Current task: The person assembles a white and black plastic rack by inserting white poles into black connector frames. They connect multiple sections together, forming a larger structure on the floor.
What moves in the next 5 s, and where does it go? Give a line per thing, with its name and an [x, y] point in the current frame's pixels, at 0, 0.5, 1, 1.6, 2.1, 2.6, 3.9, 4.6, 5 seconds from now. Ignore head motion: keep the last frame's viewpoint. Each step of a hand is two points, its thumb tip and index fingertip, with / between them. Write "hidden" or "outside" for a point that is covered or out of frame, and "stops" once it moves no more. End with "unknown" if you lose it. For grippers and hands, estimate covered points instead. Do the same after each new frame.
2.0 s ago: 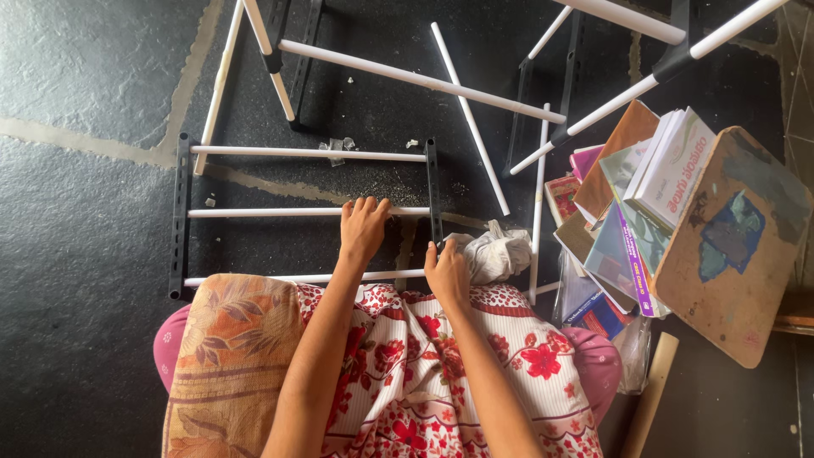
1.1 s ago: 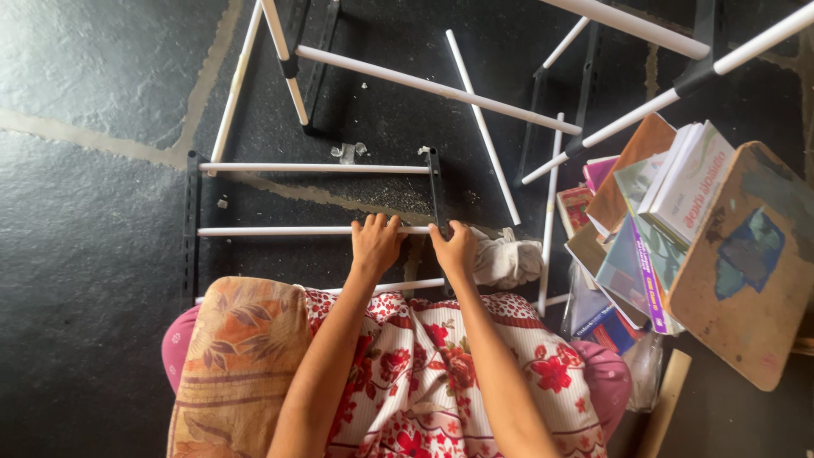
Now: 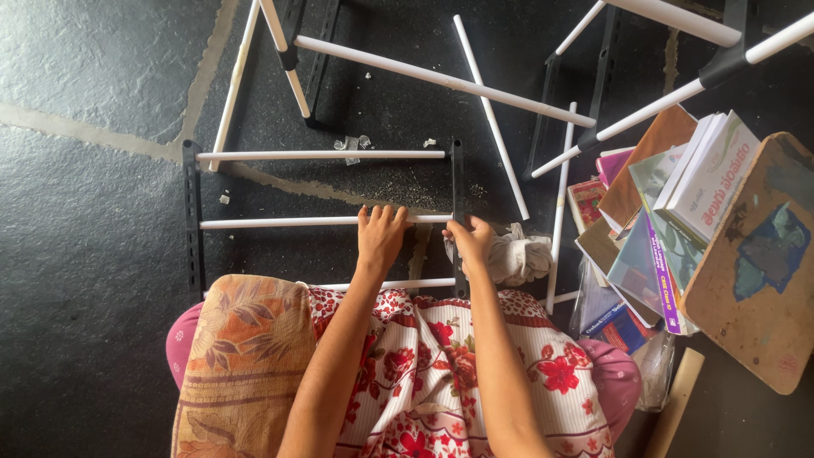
left hand: [406, 223]/[400, 210] [397, 220]/[401, 212] [402, 220]/[402, 210] [409, 221]/[403, 211] [411, 220]/[402, 211] [411, 220]/[403, 212] [411, 227]/[406, 219] [404, 165]/[405, 149] [407, 164]/[409, 154]
right hand: [451, 223]/[451, 220] [452, 221]/[453, 217] [452, 223]/[453, 218] [451, 225]/[454, 219] [456, 223]/[457, 222] [455, 226]/[457, 219] [460, 213]/[449, 220] [448, 202]/[469, 193] [450, 177]/[464, 153]

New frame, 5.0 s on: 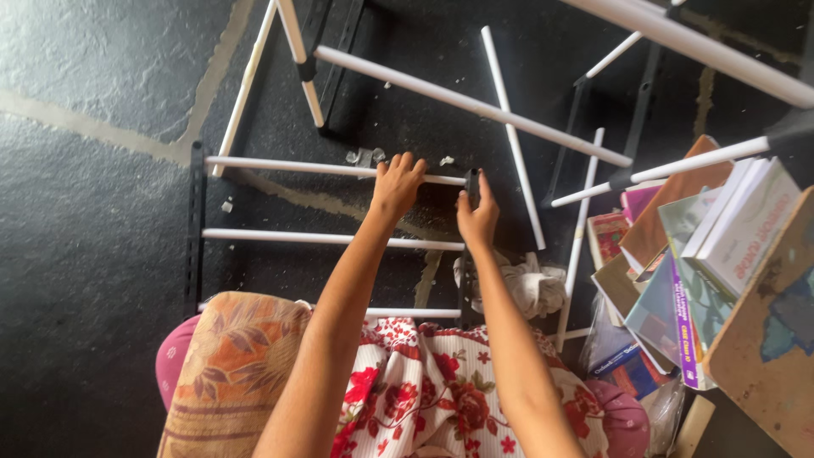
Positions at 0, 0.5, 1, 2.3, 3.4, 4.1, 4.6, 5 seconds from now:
small shelf panel with three white poles and black ends: [334, 239] [337, 239] [337, 238] [332, 241] [335, 241] [342, 236] [340, 227] [349, 222]
left hand: [418, 177]/[421, 166] [422, 174]/[425, 165] [415, 181]/[427, 167] [422, 178]/[424, 176] [424, 178]/[429, 161] [213, 165]/[196, 158] [147, 172]/[140, 175] [194, 184]/[207, 196]
right hand: [463, 194]/[479, 170] [466, 194]/[481, 171] [466, 192]/[481, 170] [464, 192]/[478, 171] [459, 191]/[474, 168] [462, 190]/[473, 172] [537, 223]/[520, 210] [503, 226]/[490, 209]

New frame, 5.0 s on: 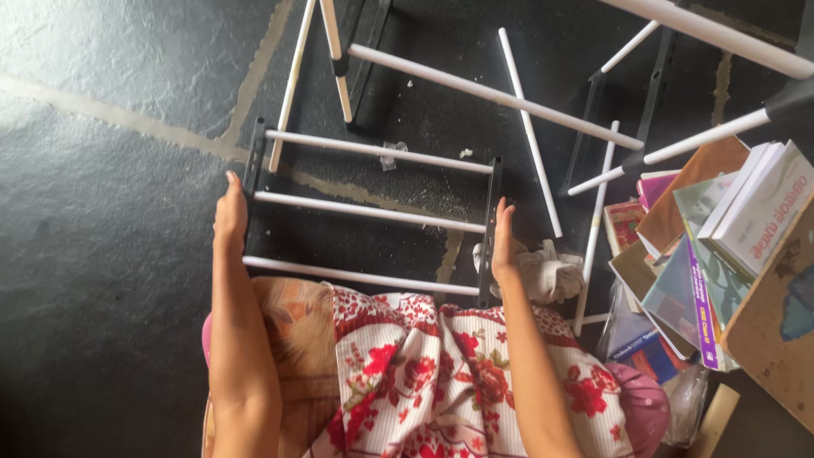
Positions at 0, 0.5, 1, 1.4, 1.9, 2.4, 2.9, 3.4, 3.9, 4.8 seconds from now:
small shelf panel with three white poles and black ends: [369, 211] [379, 203] [386, 193] [418, 225] [486, 253] [493, 217] [458, 190] [457, 190] [404, 174] [407, 215]
left hand: [232, 174]/[241, 189] [237, 204]/[238, 220] [251, 200]/[231, 200] [246, 192]/[235, 191] [315, 202]/[313, 220] [358, 184]/[383, 178] [390, 225]/[394, 213] [385, 226]/[389, 221] [319, 216]/[326, 177] [417, 200]/[423, 192]
right hand: [514, 213]/[501, 200] [525, 240]/[511, 227] [517, 241]/[519, 220] [549, 317]/[577, 274] [729, 405]/[665, 356] [471, 204]/[564, 138] unknown

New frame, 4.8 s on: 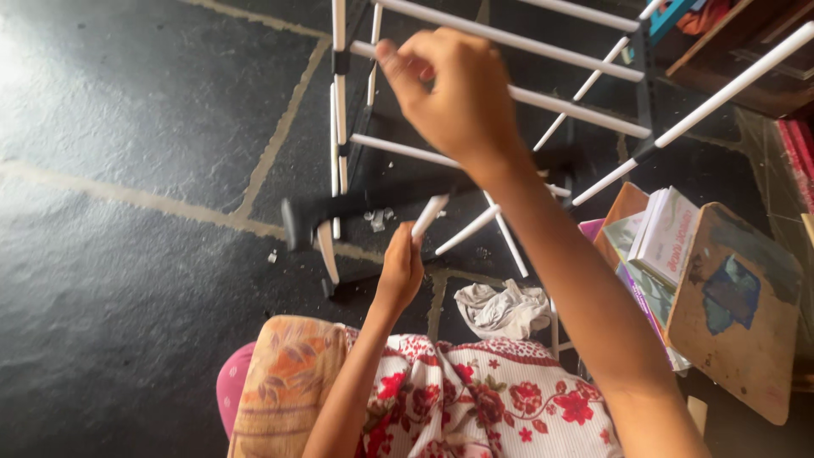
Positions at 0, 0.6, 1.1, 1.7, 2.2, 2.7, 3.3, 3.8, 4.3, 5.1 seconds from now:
small shelf panel with three white poles and black ends: [417, 232] [417, 212] [421, 224] [410, 233] [420, 213] [418, 202] [432, 200] [415, 233] [238, 241] [258, 247]
left hand: [418, 234]/[422, 228] [401, 228]/[411, 236] [477, 266]/[474, 259] [466, 277]/[461, 276] [457, 270]/[455, 259] [262, 234]/[258, 227] [304, 221]/[295, 209] [272, 247]/[270, 240] [161, 280]/[169, 269] [258, 310]/[259, 296]
right hand: [382, 46]/[403, 63] [447, 60]/[463, 84] [505, 87]/[472, 105] [576, 46]/[540, 40] [515, 145]/[506, 148] [515, 153]/[522, 141] [522, 156]/[523, 138] [534, 219]/[537, 167] [541, 231]/[539, 206] [555, 229]/[566, 224]

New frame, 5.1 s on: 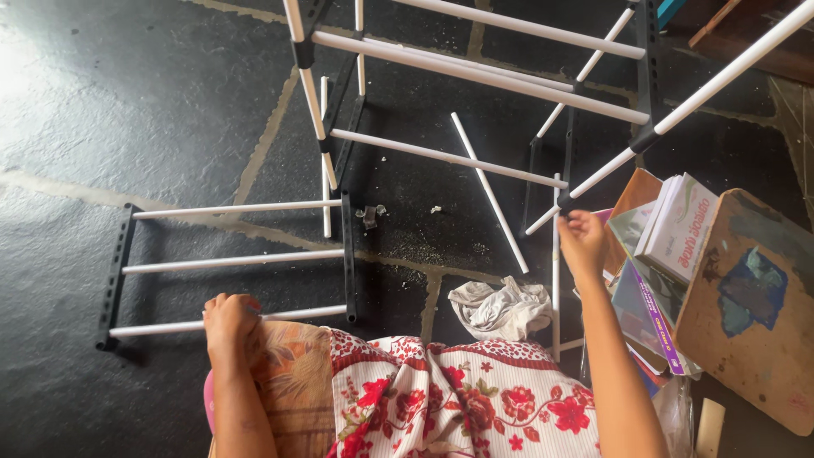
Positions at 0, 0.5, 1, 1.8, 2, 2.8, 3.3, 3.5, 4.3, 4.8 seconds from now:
large white and black multi-tier rack: [471, 76] [460, 78] [473, 100] [512, 126] [515, 133] [518, 138] [544, 127] [536, 135] [518, 129] [517, 130]
left hand: [254, 316]/[255, 302] [264, 291]/[257, 286] [278, 272]/[276, 265] [245, 108]/[269, 108] [263, 39]/[290, 58] [314, 55]/[349, 69] [326, 95]/[332, 100] [328, 82]/[328, 102] [561, 294]/[553, 243] [587, 284]/[593, 258]
right hand: [558, 220]/[570, 214] [564, 173]/[574, 168] [573, 212]/[581, 199] [593, 286]/[602, 260] [687, 253]/[682, 249] [694, 166]/[668, 178] [746, 237]/[712, 201] [699, 224]/[706, 196] [687, 214]/[666, 236] [678, 214]/[666, 232]

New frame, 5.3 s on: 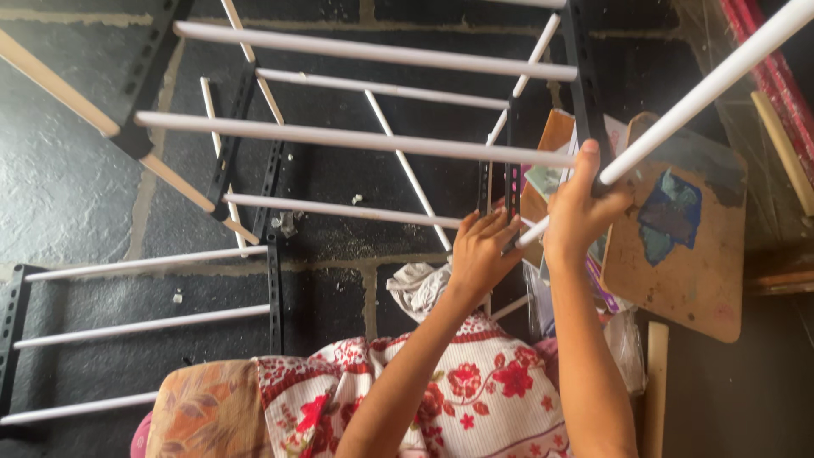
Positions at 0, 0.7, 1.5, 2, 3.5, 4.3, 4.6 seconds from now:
large white and black multi-tier rack: [371, 112] [372, 106] [370, 116] [378, 122] [357, 102] [349, 29] [374, 29]
left hand: [519, 248]/[517, 219] [511, 243]/[513, 208] [279, 225]/[267, 207] [238, 209]/[233, 209] [228, 188]/[224, 186] [255, 195]/[249, 191] [360, 200]/[308, 187]
right hand: [590, 146]/[578, 172] [583, 170]/[574, 179] [495, 192]/[499, 185] [207, 198]/[215, 172] [233, 202]/[238, 175] [443, 132]/[474, 103] [458, 162]/[487, 126]

